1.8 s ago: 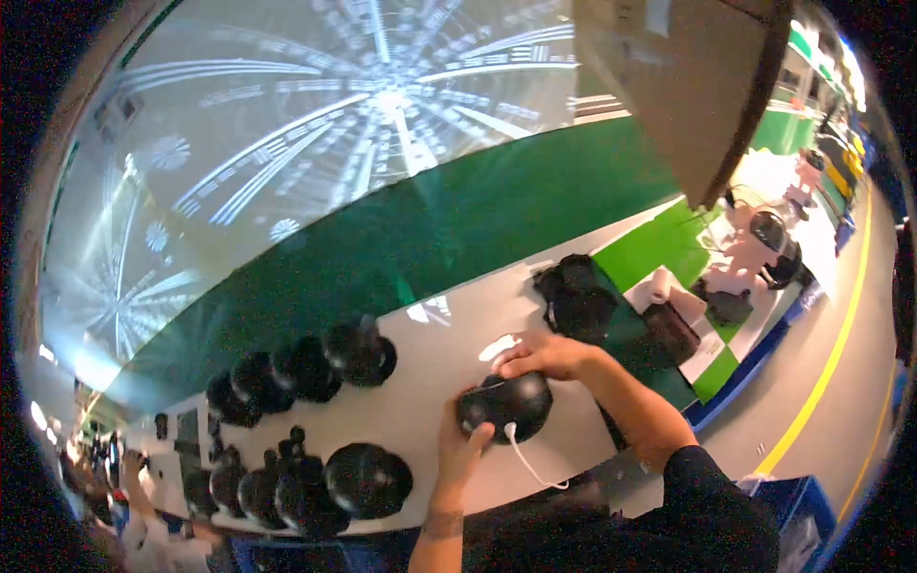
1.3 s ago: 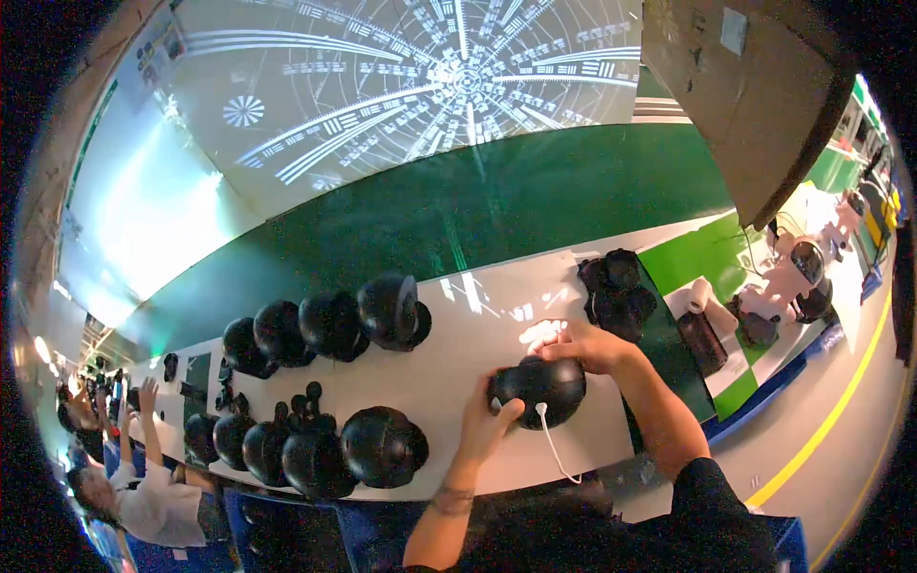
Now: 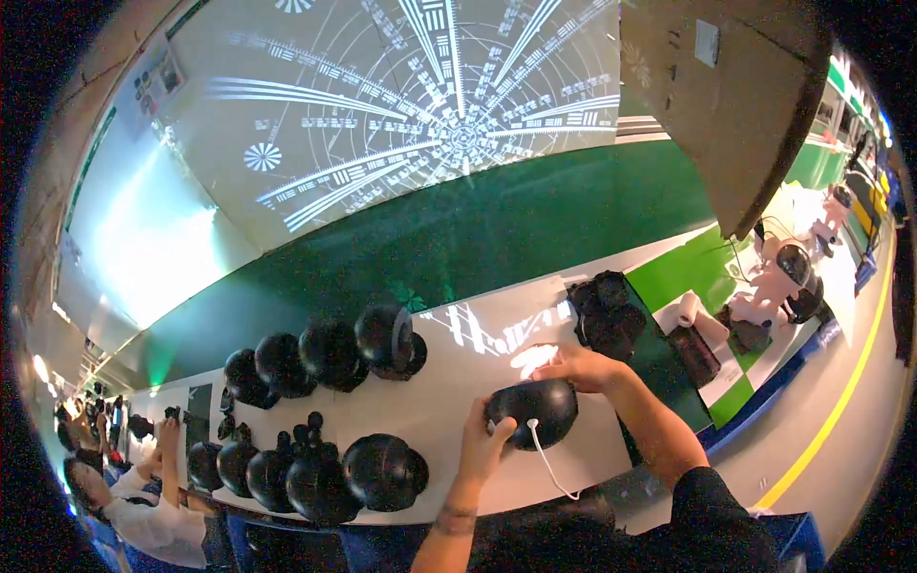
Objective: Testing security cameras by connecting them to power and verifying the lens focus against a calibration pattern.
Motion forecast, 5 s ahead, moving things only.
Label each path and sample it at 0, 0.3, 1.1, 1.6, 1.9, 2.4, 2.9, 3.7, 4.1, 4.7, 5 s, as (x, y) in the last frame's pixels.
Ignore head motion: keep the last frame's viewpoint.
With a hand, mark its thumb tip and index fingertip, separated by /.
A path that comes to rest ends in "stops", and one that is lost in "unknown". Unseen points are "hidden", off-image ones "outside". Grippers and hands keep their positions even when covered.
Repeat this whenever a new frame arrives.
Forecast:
left hand: (517, 417)/(506, 401) (514, 417)/(506, 400) (481, 427)/(471, 402) (478, 423)/(472, 402) (479, 423)/(472, 402) (478, 422)/(473, 403) (496, 428)/(474, 398) (536, 472)/(499, 388) (539, 465)/(510, 387) (532, 469)/(518, 381) (534, 473)/(508, 381)
right hand: (535, 377)/(520, 362) (535, 379)/(517, 365) (591, 300)/(585, 313) (593, 299)/(588, 313) (593, 299)/(588, 314) (592, 298)/(589, 314) (589, 302)/(580, 314) (571, 451)/(536, 371) (568, 455)/(530, 369) (568, 456)/(528, 367) (569, 455)/(534, 375)

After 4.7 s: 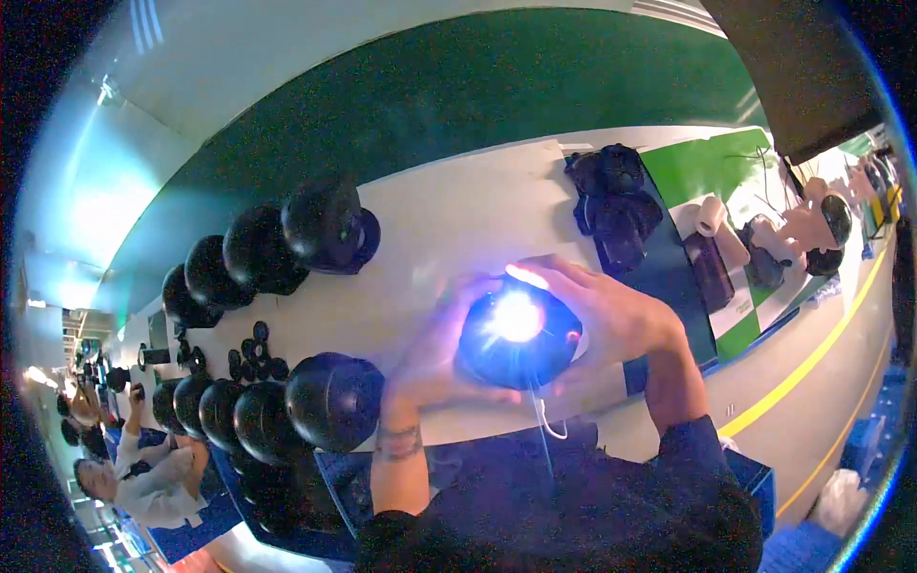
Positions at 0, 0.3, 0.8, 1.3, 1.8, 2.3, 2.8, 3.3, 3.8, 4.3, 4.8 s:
black dome projector: (519, 334) (517, 332) (519, 337) (522, 323) (514, 319) (521, 319) (537, 299) stops
white slide tray with disc: hidden hidden hidden hidden hidden (464, 336) (455, 324) (430, 282) stops
black slide tray: hidden hidden hidden hidden hidden hidden hidden hidden hidden (632, 151) (647, 174)
left hand: (514, 400)/(499, 281) (516, 404)/(484, 277) (516, 410)/(479, 279) (527, 387)/(487, 269) (509, 393)/(478, 277) (469, 351)/(465, 324) (425, 347)/(420, 330) (413, 317)/(379, 289) (449, 459)/(443, 429) (266, 333)/(247, 317) (258, 339)/(245, 315)
right hand: (561, 391)/(515, 267) (561, 390)/(524, 280) (559, 393)/(521, 284) (568, 380)/(518, 277) (563, 371)/(536, 245) (565, 371)/(524, 248) (572, 356)/(528, 238) (574, 347)/(538, 244) (622, 178)/(647, 153) (621, 161)/(640, 132) (626, 181)/(623, 139)

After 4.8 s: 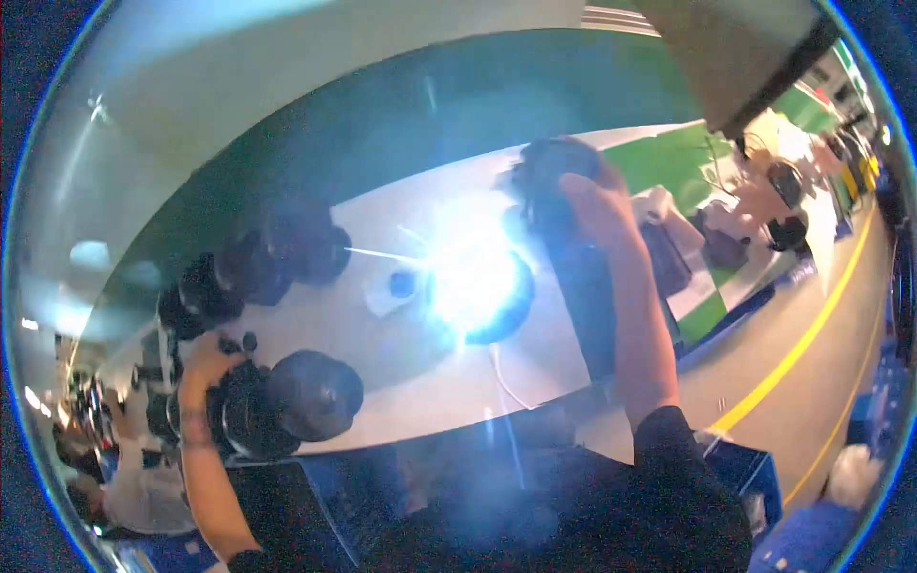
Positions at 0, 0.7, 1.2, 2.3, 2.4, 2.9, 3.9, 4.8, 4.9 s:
black slide tray: (585, 172) (594, 398) (473, 482) (432, 449) (431, 450) (432, 449) (434, 442) (414, 362) (418, 348)
small round slide disc: hidden (279, 405) (363, 446) (412, 447) (414, 450) (417, 448) (426, 436) (419, 347) (426, 334)
left hand: (241, 357)/(228, 336) (295, 421)/(268, 383) (375, 462)/(352, 425) (429, 459)/(402, 429) (427, 460)/(400, 431) (428, 462)/(411, 433) (418, 464)/(397, 432) (420, 395)/(395, 366) (419, 379)/(398, 351)
right hand: (563, 180)/(561, 143) (604, 315)/(569, 355) (451, 477)/(440, 455) (441, 480)/(416, 438) (440, 482)/(416, 440) (441, 486)/(417, 440) (442, 471)/(423, 422) (544, 423)/(546, 385) (557, 362)/(578, 301)

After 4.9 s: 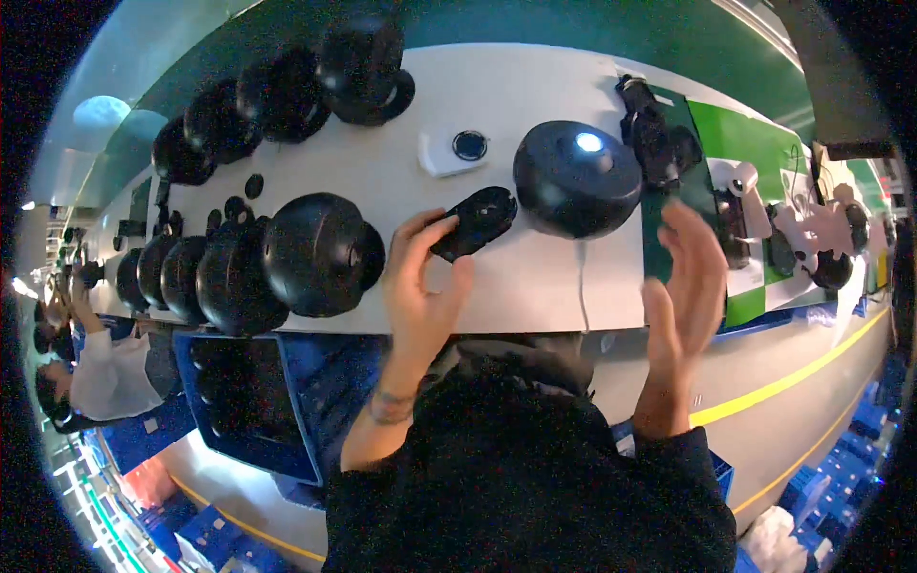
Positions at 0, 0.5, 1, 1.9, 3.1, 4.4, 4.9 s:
black dome projector: (577, 179) (569, 179) (560, 187) (553, 189) (558, 183) stops
black slide tray: (474, 223) (501, 184) hidden hidden hidden hidden hidden
left hand: (464, 261)/(448, 221) (508, 223)/(491, 162) (539, 221)/(504, 173) (538, 216)/(503, 151) (543, 220)/(510, 156) (555, 223)/(515, 156) (556, 220)/(518, 157)
right hand: (647, 286)/(687, 228) (581, 241)/(625, 140) (576, 213)/(604, 124) (588, 159)/(552, 121) (601, 202)/(574, 110) (615, 197)/(584, 120) (627, 204)/(579, 126)

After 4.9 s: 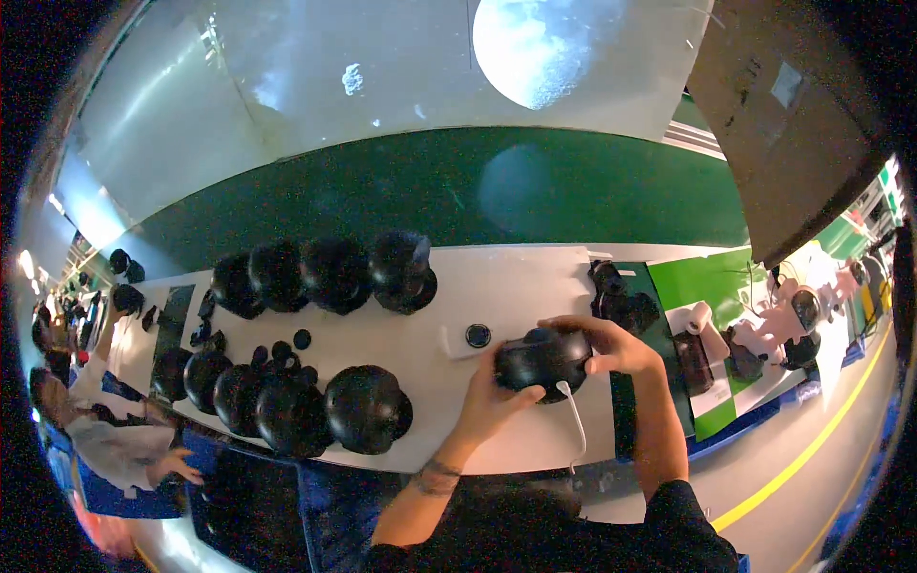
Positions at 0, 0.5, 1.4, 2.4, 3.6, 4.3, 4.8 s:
black dome projector: (543, 364) (549, 362) (547, 356) (548, 366) (541, 365) (495, 182) (395, 250)
white power cable: (580, 425) (580, 425) (580, 425) (580, 425) (603, 412) (566, 425) (600, 393)
left hand: (540, 389)/(512, 343) (545, 410)/(510, 335) (535, 366)/(515, 343) (530, 418)/(504, 344) (554, 400)/(514, 325) (523, 195)/(458, 187) (503, 508)/(498, 494)
right hand: (589, 372)/(557, 315) (585, 400)/(559, 318) (582, 353)/(562, 322) (580, 405)/(559, 341) (567, 386)/(585, 373) (543, 378)/(551, 371) (562, 343)/(558, 337)

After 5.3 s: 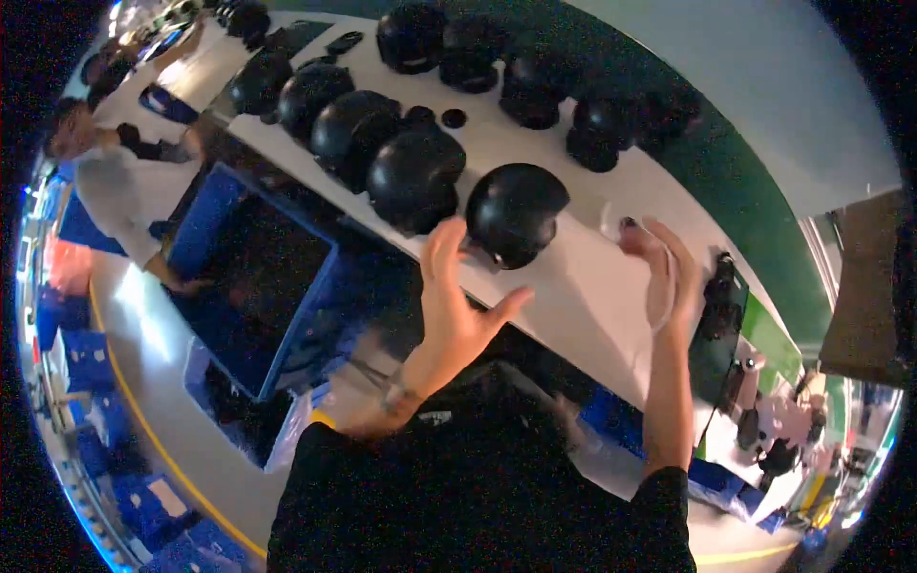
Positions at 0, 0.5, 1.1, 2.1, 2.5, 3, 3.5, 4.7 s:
black dome projector: (516, 215) (571, 255) (615, 300) (624, 297) (645, 304) (644, 301) (651, 303) (678, 308)
white power cable: (669, 294) (655, 280) (672, 369) (659, 347) (667, 358) (668, 372) stops
left hand: (516, 287)/(460, 227) (544, 306)/(515, 229) (604, 344)/(598, 249) (609, 345)/(617, 253) (624, 349)/(648, 262) (620, 332)/(645, 271) (628, 340)/(654, 263) (592, 249)/(609, 229)
right hand: (645, 242)/(638, 228) (623, 201)/(604, 190) (623, 340)/(652, 330) (635, 321)/(653, 311) (651, 333)/(671, 323) (620, 339)/(684, 305) (632, 341)/(695, 290) (648, 347)/(717, 302)

